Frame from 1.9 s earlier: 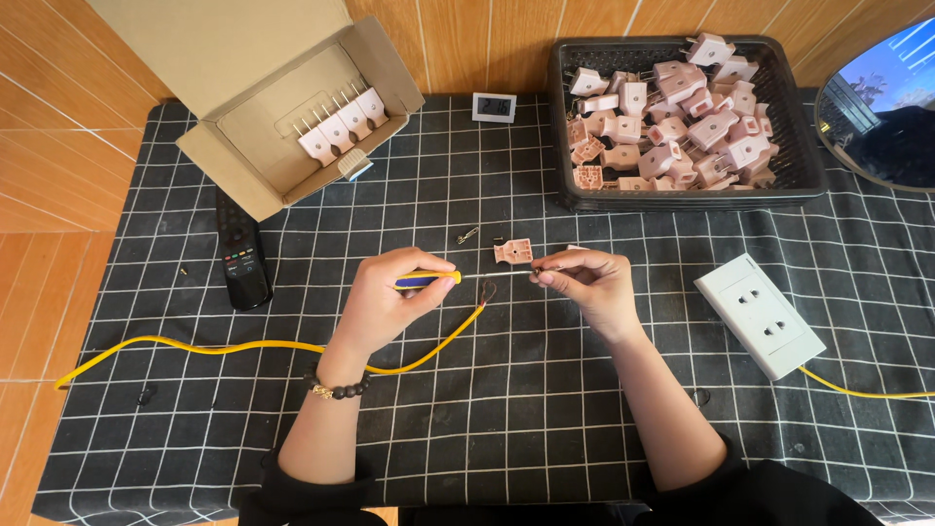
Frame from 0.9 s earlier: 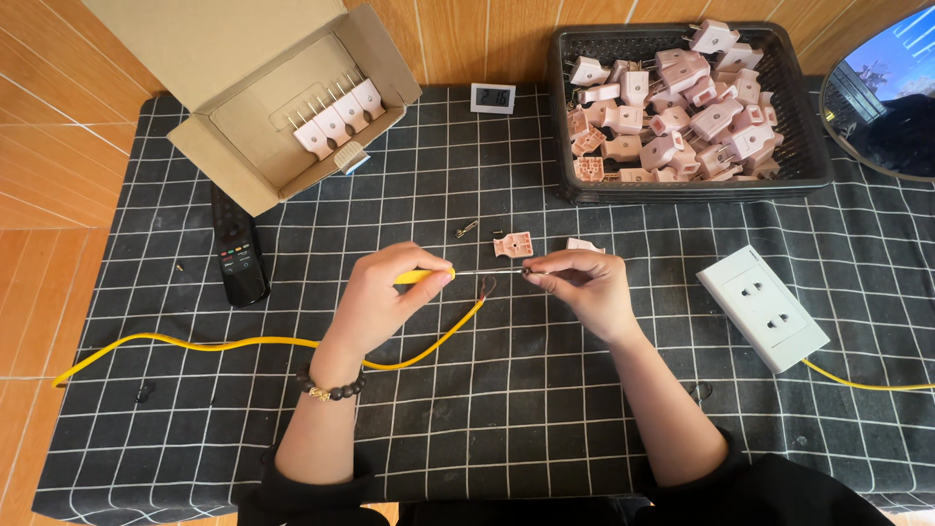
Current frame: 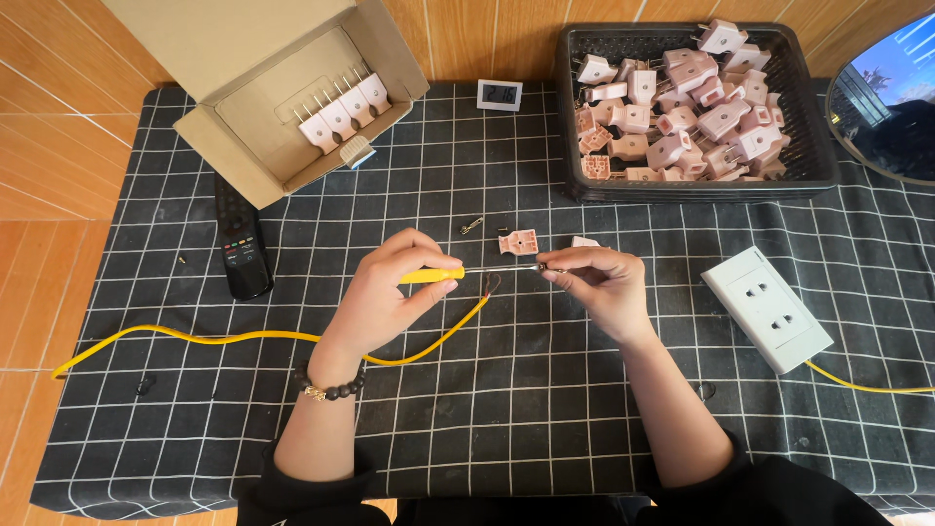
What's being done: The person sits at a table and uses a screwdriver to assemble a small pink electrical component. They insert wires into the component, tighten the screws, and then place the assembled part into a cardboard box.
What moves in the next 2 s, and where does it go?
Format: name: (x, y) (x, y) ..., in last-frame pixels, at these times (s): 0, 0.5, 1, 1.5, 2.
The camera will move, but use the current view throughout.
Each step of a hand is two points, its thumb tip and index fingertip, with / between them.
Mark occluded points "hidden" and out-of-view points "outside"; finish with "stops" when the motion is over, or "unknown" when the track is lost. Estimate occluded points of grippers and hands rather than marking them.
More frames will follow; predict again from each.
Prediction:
yellow and blue screwdriver: (454, 272) (453, 272) (459, 268) (410, 228) (391, 314)
small metal plug pin: (548, 266) (543, 271) (550, 261) (552, 253) (538, 242)
left hand: (451, 286)/(460, 267) (456, 276)/(460, 271) (458, 274)/(459, 266) (413, 239)/(404, 222) (514, 269)/(520, 262)
right hand: (540, 275)/(546, 266) (537, 278)/(541, 274) (539, 267)/(545, 260) (548, 256)/(547, 248) (512, 281)/(519, 268)

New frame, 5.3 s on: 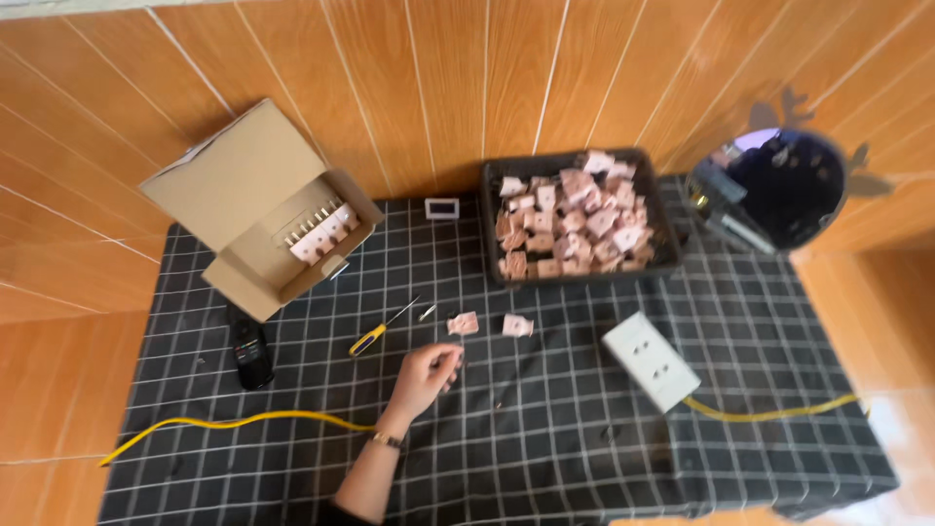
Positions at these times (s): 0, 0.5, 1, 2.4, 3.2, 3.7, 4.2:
small metal plug pin: (498, 405) (498, 405) (498, 405) (524, 296) (496, 320) stops
left hand: (456, 359)/(462, 354) (472, 321)/(476, 314) (477, 328)/(489, 321) (513, 361)/(513, 357) (484, 317)/(485, 306) (476, 312)/(478, 301) (477, 311)/(482, 302)

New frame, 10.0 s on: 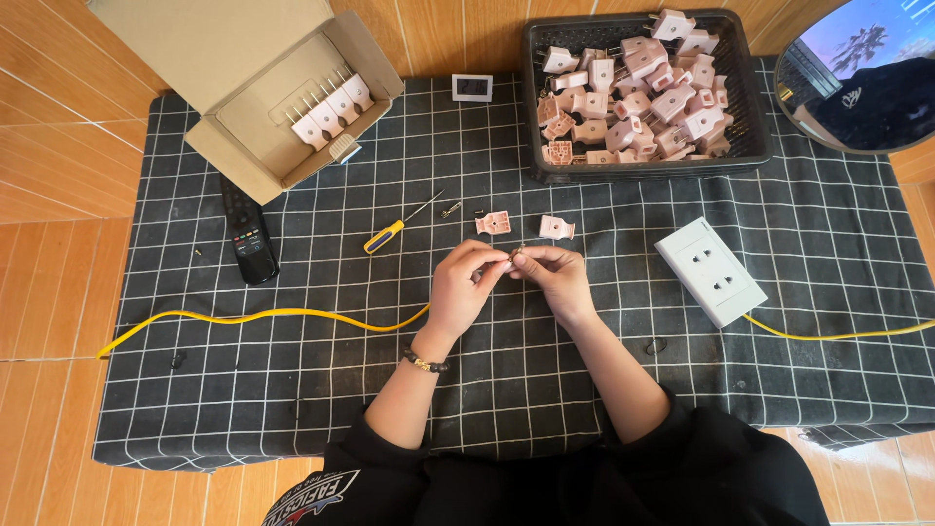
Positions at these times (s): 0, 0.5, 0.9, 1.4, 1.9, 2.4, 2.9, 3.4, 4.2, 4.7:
yellow and blue screwdriver: (399, 225) (399, 225) (400, 225) (463, 245) (459, 258) (459, 260) (460, 257) (460, 256) (473, 251) (474, 245)
small metal plug pin: (516, 256) (521, 258) (538, 249) (542, 245) (539, 252) (536, 255) (530, 254) (532, 249) (541, 241) (527, 255)
left hand: (505, 263)/(506, 259) (500, 263)/(506, 261) (398, 241)/(390, 220) (460, 246)/(457, 237) (463, 254)/(458, 251) (460, 260)/(458, 257) (461, 258)/(461, 250) (455, 245)/(455, 259) (472, 259)/(468, 234) (466, 254)/(473, 228)
right hand: (515, 256)/(514, 251) (519, 257)/(521, 253) (543, 243)/(544, 242) (544, 247)/(544, 243) (541, 252)/(541, 246) (536, 256)/(536, 248) (527, 258)/(532, 249) (533, 250)/(536, 243) (541, 242)/(543, 236) (526, 256)/(527, 249)

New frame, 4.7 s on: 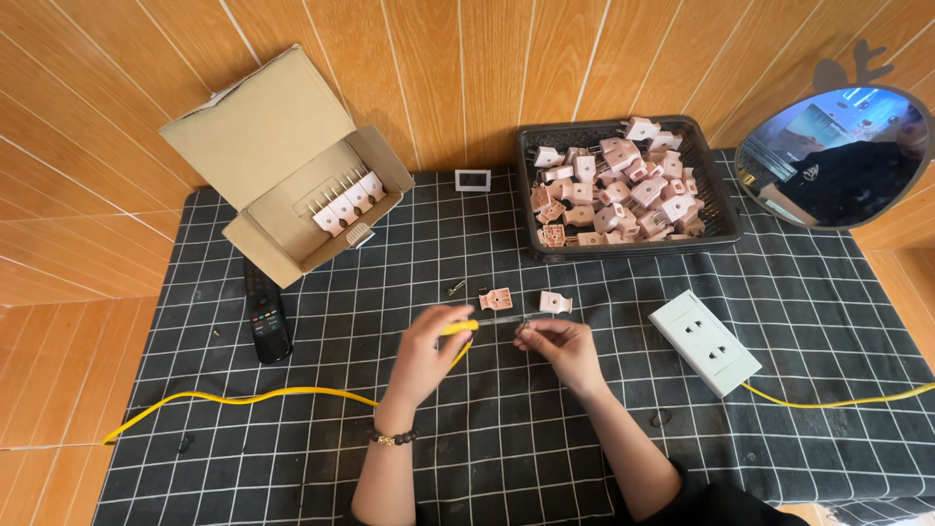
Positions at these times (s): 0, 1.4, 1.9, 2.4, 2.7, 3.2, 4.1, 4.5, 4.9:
yellow and blue screwdriver: (472, 324) (475, 329) (473, 326) (469, 330) (467, 335) (462, 336) (465, 342) stops
small metal plug pin: (523, 330) (545, 309) (543, 308) (540, 310) (540, 315) (531, 321) stops
left hand: (465, 332)/(471, 308) (475, 331)/(471, 324) (474, 331)/(468, 322) (473, 333)/(467, 325) (470, 337)/(464, 328) (460, 328)/(463, 331) (460, 332)/(465, 335) (463, 336)/(464, 311) (458, 331)/(464, 311)
right hand: (522, 331)/(523, 324) (552, 310)/(549, 304) (547, 311)/(545, 306) (545, 313)/(542, 307) (539, 317)/(539, 313) (530, 322)/(531, 319) stops

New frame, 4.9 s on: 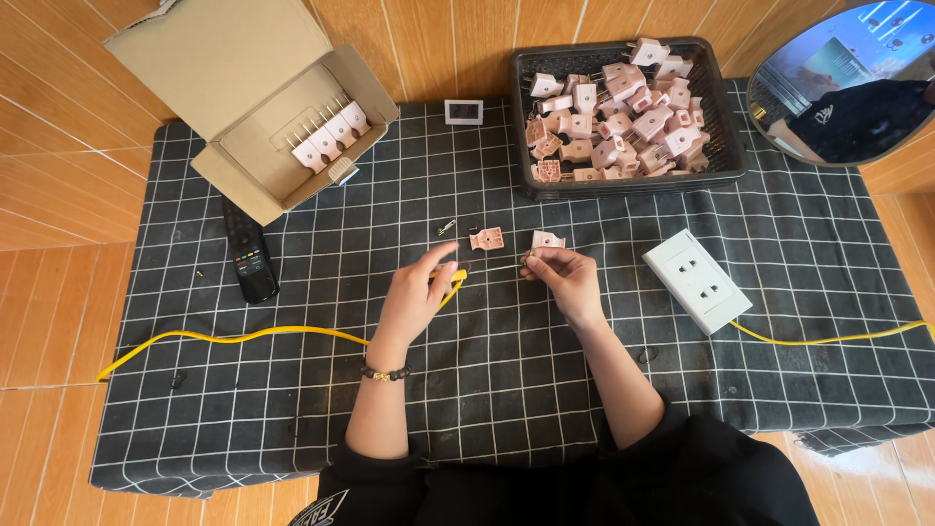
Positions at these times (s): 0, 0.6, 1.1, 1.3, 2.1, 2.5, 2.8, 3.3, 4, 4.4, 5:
yellow and blue screwdriver: (460, 275) (393, 249) (394, 248) (394, 248) (394, 248) (394, 248) (402, 237) (443, 244) (447, 272) stops
small metal plug pin: (527, 260) (530, 257) (529, 258) (521, 264) (509, 272) (511, 268) (520, 260) (524, 259) (520, 263) stops
yellow cable with stripped end: (291, 329) (291, 329) (295, 325) (306, 329) (314, 324) (315, 323) (326, 318) (323, 318) stops
left hand: (452, 267)/(458, 246) (398, 257)/(395, 242) (470, 285)/(459, 291) (478, 274)/(479, 271) (497, 278)/(497, 284) (497, 276)/(498, 281) (408, 261)/(404, 236) (422, 245)/(434, 241) (449, 270)/(446, 270) stops
right hand: (528, 257)/(529, 253) (530, 253)/(530, 249) (532, 254)/(530, 252) (519, 266)/(519, 262) (511, 275)/(512, 267) (514, 272)/(515, 265) (523, 260)/(521, 256) (524, 259)/(522, 257) (523, 262)/(521, 261) stops

